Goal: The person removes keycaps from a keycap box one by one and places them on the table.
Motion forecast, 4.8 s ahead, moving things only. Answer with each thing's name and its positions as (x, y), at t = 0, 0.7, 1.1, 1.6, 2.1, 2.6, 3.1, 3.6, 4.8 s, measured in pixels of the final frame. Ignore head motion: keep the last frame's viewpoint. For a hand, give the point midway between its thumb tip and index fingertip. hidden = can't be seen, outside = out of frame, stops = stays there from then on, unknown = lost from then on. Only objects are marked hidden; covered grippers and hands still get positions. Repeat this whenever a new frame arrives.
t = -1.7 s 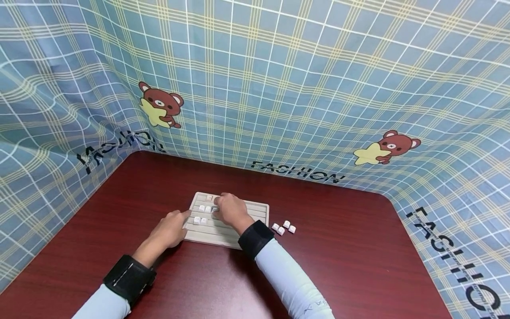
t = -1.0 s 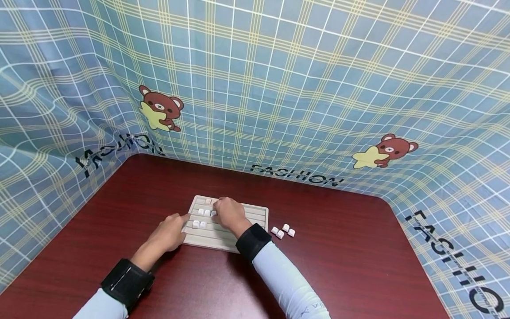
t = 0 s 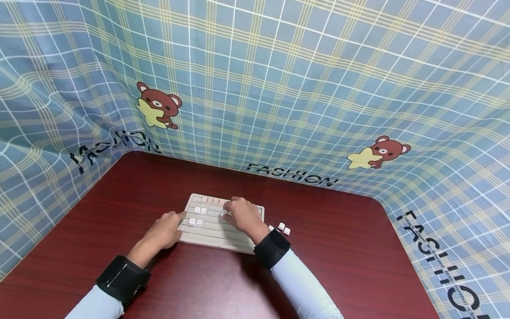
white keycap: (222, 214) (271, 228) (282, 233) (283, 237) stops
right hand: (224, 215) (270, 230) (282, 237) (284, 241) (283, 237) (249, 232) (210, 224) (200, 221) (200, 225)

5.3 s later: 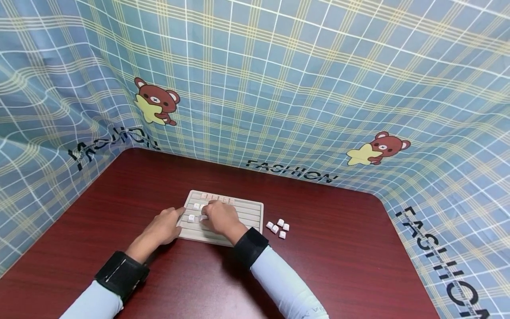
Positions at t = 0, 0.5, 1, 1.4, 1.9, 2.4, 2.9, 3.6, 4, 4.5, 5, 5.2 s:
white keycap: (203, 217) (220, 215) (255, 212) (269, 214) (273, 217) stops
right hand: (205, 222) (219, 218) (250, 214) (269, 215) (272, 218) (273, 218) (265, 213) (219, 212) (203, 216) (192, 217) stops

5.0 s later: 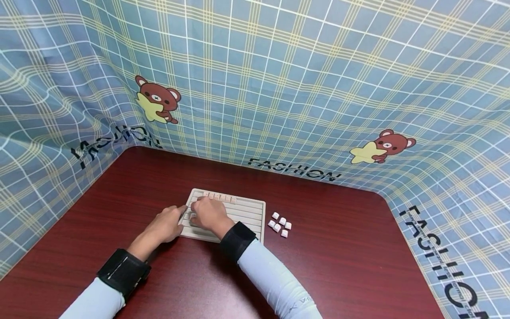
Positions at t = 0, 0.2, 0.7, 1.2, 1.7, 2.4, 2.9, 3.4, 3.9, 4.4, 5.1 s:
white keycap: (193, 215) (193, 215) (193, 215) (196, 214) (214, 215) (262, 219) (270, 226) (268, 229) (268, 229) hidden hidden
right hand: (194, 217) (194, 218) (193, 218) (198, 216) (214, 216) (262, 222) (269, 228) (267, 230) (267, 230) (261, 222) (220, 209)

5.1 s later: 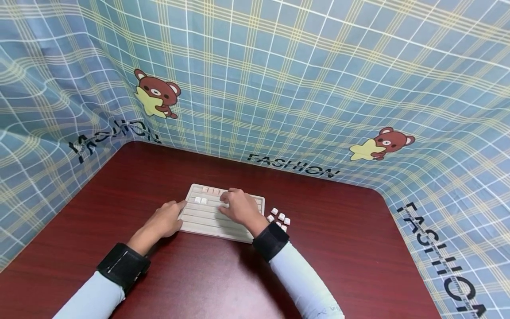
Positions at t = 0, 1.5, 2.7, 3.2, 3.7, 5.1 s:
white keycap: (204, 201) (203, 201) (221, 204) (254, 218) (274, 228) hidden
right hand: (219, 205) (202, 201) (219, 206) (251, 219) (272, 229) (262, 226)

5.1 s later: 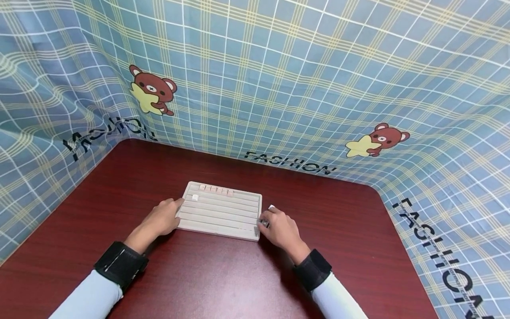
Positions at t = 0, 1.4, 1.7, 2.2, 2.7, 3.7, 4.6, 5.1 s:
white keycap: (195, 198) (195, 196) (194, 197) (194, 197) (196, 195) (272, 222) (278, 232) (282, 232)
right hand: (260, 223) (196, 198) (194, 199) (195, 199) (197, 197) (272, 223) (278, 235) (271, 222)

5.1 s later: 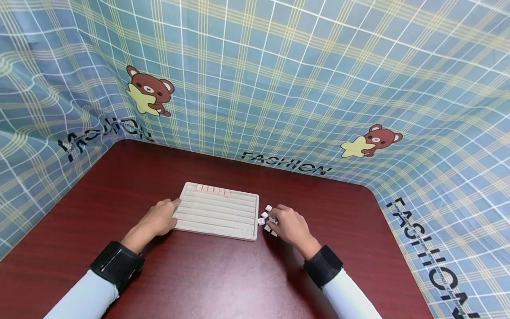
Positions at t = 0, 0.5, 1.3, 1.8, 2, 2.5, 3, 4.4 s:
pink keycap: (227, 193) (227, 193) (224, 193) (225, 194) (226, 194) (235, 195) (266, 199) (275, 204)
right hand: (268, 222) (236, 200) (221, 195) (226, 197) (225, 197) (233, 195) (263, 198) (272, 202)

